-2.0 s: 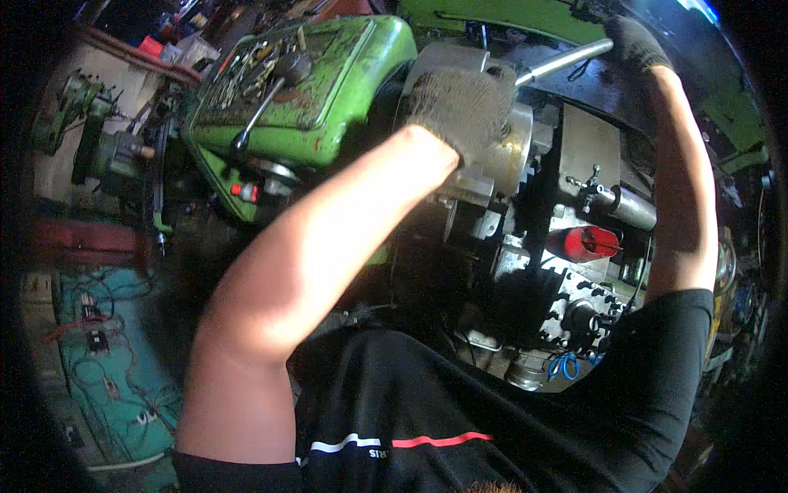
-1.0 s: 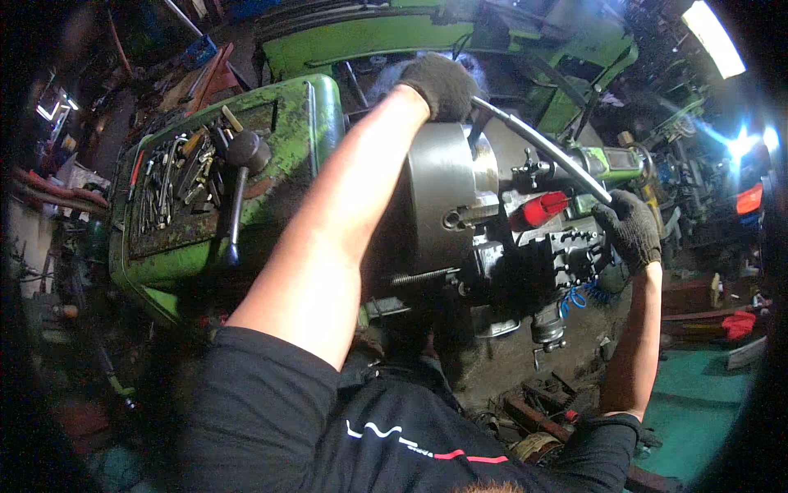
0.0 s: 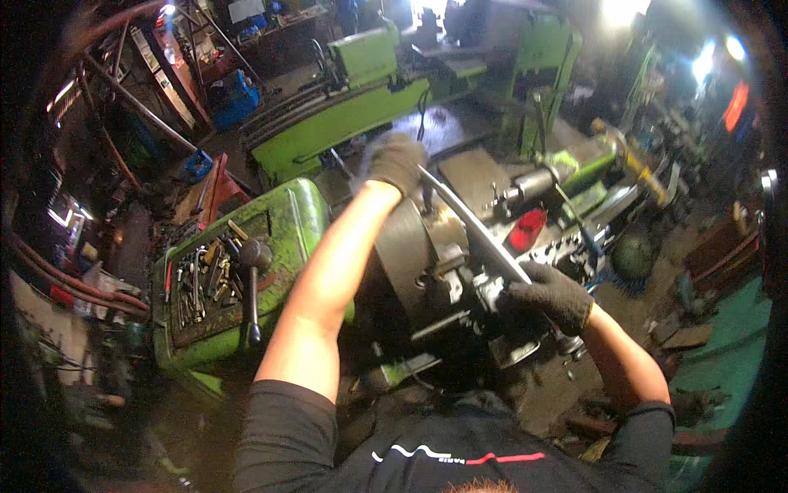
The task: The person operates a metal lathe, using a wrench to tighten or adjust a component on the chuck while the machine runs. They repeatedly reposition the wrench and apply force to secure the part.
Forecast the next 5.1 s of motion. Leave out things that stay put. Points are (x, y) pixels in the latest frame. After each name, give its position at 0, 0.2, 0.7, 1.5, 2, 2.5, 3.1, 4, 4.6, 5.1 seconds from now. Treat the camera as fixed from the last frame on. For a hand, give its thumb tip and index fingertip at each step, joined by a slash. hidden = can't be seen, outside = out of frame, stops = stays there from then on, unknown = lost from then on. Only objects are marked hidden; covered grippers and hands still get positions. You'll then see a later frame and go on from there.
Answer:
steel chuck wrench with pipe extension: (469, 222) (458, 232) (441, 236) (462, 204) (449, 155) (442, 146) (414, 171) (430, 158) (480, 176) (478, 212)
left hand: (415, 162)/(410, 158) (418, 175)/(412, 171) (423, 177)/(407, 174) (393, 180)/(383, 171) (413, 189)/(407, 177) (413, 181)/(406, 178) (443, 200)/(426, 180) (360, 209)/(344, 205) (402, 177)/(398, 173) (422, 167)/(416, 164)
right hand: (509, 286)/(501, 281) (503, 296)/(484, 295) (474, 299)/(463, 300) (530, 262)/(518, 236) (495, 127)/(489, 125) (481, 112)/(474, 108) (418, 110)/(416, 110) (488, 144)/(490, 125) (556, 199)/(562, 179) (535, 287)/(546, 268)

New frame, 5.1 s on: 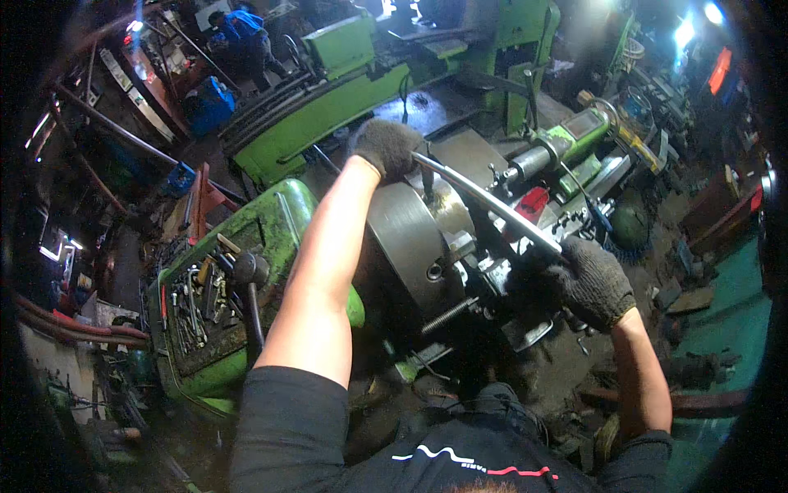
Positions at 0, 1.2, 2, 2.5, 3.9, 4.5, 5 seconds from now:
steel chuck wrench with pipe extension: (483, 197) (480, 205) (480, 167) (437, 145) (489, 170) (419, 149) (449, 139)
left hand: (417, 155)/(410, 153) (438, 143)/(430, 137) (402, 154)/(390, 151) (423, 190)/(395, 168) (412, 155)/(406, 146) (415, 195)/(393, 187) (423, 182)/(396, 189)
right hand: (550, 270)/(559, 249) (500, 310)/(492, 310) (565, 187)/(569, 184) (473, 78)/(464, 75) (572, 197)/(575, 193) (442, 86)/(437, 86) (493, 109)/(496, 88)

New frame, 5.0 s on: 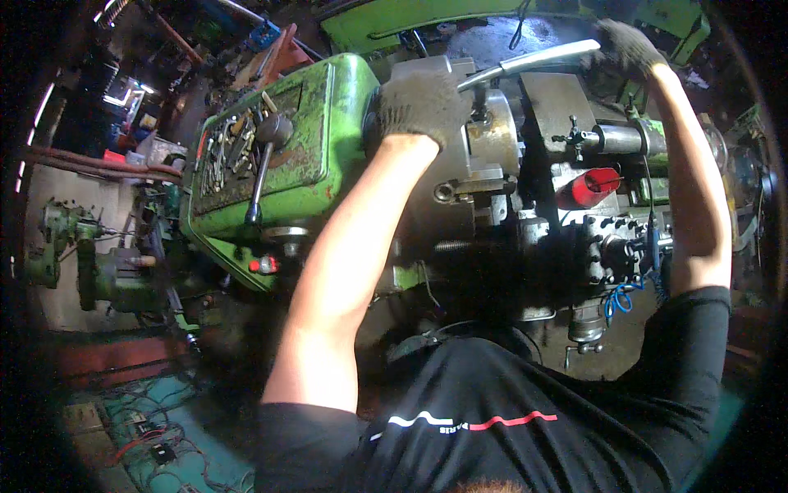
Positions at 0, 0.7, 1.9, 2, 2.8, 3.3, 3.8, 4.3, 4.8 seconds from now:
steel chuck wrench with pipe extension: (521, 62) (555, 127) (525, 68) (526, 70) (545, 117) (505, 67) (521, 57) (530, 126) (544, 83)
left hand: (470, 96)/(441, 94) (485, 69)/(488, 63) (459, 88)/(439, 80) (457, 88)/(438, 81) (472, 68)/(473, 63) (463, 115)/(445, 109) (464, 84)/(440, 81) (480, 57)/(484, 52) (460, 71)/(449, 65)
right hand: (586, 53)/(598, 34) (617, 214)/(626, 216) (595, 63)/(606, 52) (594, 74)/(612, 64) (627, 195)/(629, 194) (557, 21)/(563, 14) (592, 55)/(600, 37) (549, 255)/(581, 238) (630, 120)/(635, 105)

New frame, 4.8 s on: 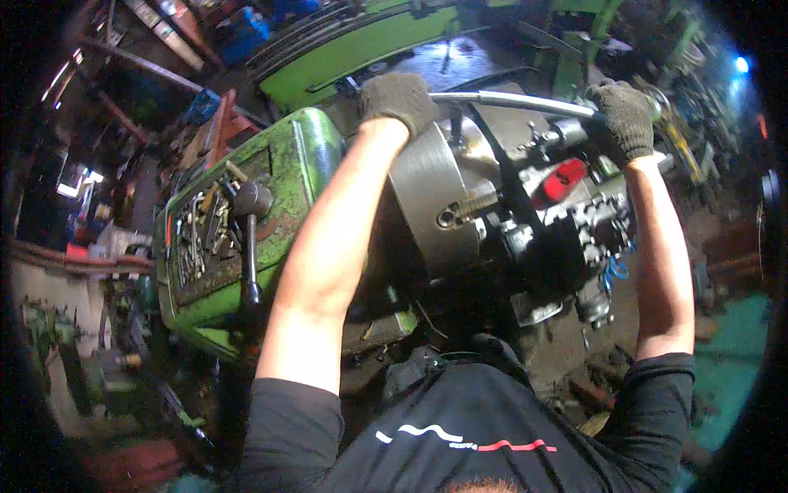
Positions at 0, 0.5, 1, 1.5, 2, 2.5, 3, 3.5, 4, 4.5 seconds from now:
steel chuck wrench with pipe extension: (511, 100) (447, 84) (493, 78) (540, 138) (493, 177) (469, 185) (459, 164) (518, 115) (469, 77) (455, 80)
left hand: (430, 104)/(417, 100) (449, 139)/(427, 137) (439, 107)/(421, 108) (451, 96)/(444, 94) (440, 83)/(434, 77) (438, 85)/(433, 82) (461, 81)/(466, 78) (438, 116)/(422, 111) (443, 118)/(426, 118) (445, 142)/(428, 143)
right hand: (592, 114)/(593, 99) (474, 35)/(473, 26) (547, 69)/(554, 59) (610, 212)/(621, 212) (508, 279)/(483, 279) (458, 269)/(452, 282) (427, 253)/(408, 226) (598, 159)/(594, 139) (507, 43)/(505, 42) (475, 29)/(473, 19)

